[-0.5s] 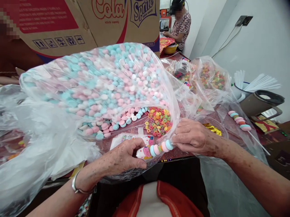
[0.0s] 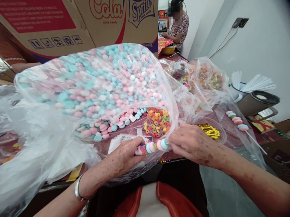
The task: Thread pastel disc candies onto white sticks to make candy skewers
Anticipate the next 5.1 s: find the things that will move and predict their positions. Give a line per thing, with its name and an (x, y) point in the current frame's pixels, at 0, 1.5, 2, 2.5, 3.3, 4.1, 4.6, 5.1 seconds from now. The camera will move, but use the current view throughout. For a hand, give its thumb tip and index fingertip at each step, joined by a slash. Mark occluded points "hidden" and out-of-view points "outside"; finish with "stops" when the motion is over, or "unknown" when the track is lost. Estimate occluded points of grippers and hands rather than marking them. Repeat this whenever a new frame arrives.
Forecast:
pastel candy skewer: (156, 146) (151, 151) (151, 148) (150, 151) (148, 149) stops
printed clear candy wrapper: (142, 150) (137, 156) hidden hidden (136, 151) (136, 149) (143, 152) (147, 151)
left hand: (142, 156)/(143, 150) (142, 170)/(142, 161) unknown
right hand: (171, 144)/(176, 150) (165, 147)/(167, 149) (166, 146)/(168, 149) (164, 147)/(165, 153) (162, 147)/(166, 150) (163, 149)/(164, 151) (152, 146)/(156, 148) (155, 138)/(160, 144)

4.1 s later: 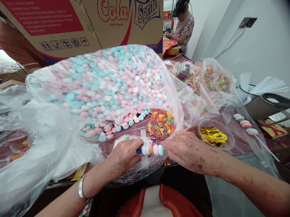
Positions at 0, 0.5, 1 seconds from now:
printed clear candy wrapper: (140, 150) (148, 154) (152, 152)
left hand: (138, 151)/(142, 148) (157, 162)/(153, 153) (154, 143)/(151, 152)
right hand: (168, 151)/(169, 154) (157, 148)/(161, 150) (160, 140)/(165, 146)

